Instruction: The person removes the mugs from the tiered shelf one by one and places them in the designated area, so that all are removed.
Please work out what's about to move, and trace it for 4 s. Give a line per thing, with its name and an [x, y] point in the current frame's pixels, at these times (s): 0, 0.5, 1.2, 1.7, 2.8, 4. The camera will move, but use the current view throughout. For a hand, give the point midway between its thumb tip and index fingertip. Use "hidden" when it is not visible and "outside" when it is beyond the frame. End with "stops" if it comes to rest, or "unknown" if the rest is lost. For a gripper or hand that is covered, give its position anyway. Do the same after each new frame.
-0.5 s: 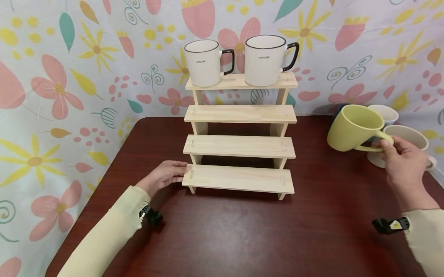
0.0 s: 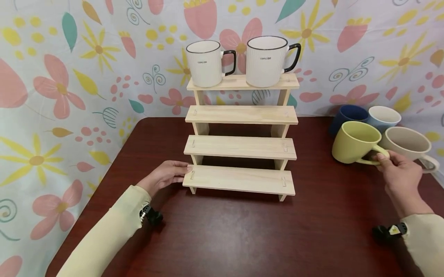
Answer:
right hand: [387, 151] [384, 154] [385, 160] [384, 160] unknown

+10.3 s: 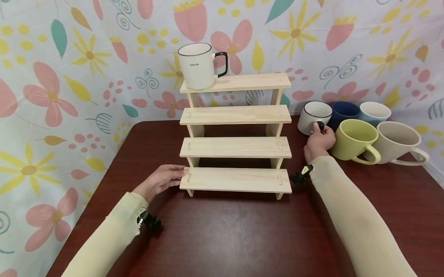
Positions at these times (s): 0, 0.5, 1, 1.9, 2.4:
white mug with black rim and handle: [314, 118] [314, 118] [314, 118] [304, 129] [304, 129]
right hand: [323, 123] [326, 122] [330, 126] [287, 74] [254, 65]

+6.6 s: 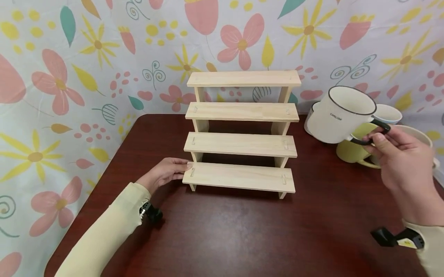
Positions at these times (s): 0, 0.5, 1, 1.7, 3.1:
white mug with black rim and handle: [341, 115] [334, 138] [325, 144] [318, 138] [320, 137]
right hand: [381, 131] [360, 155] [349, 159] [342, 151] [350, 150]

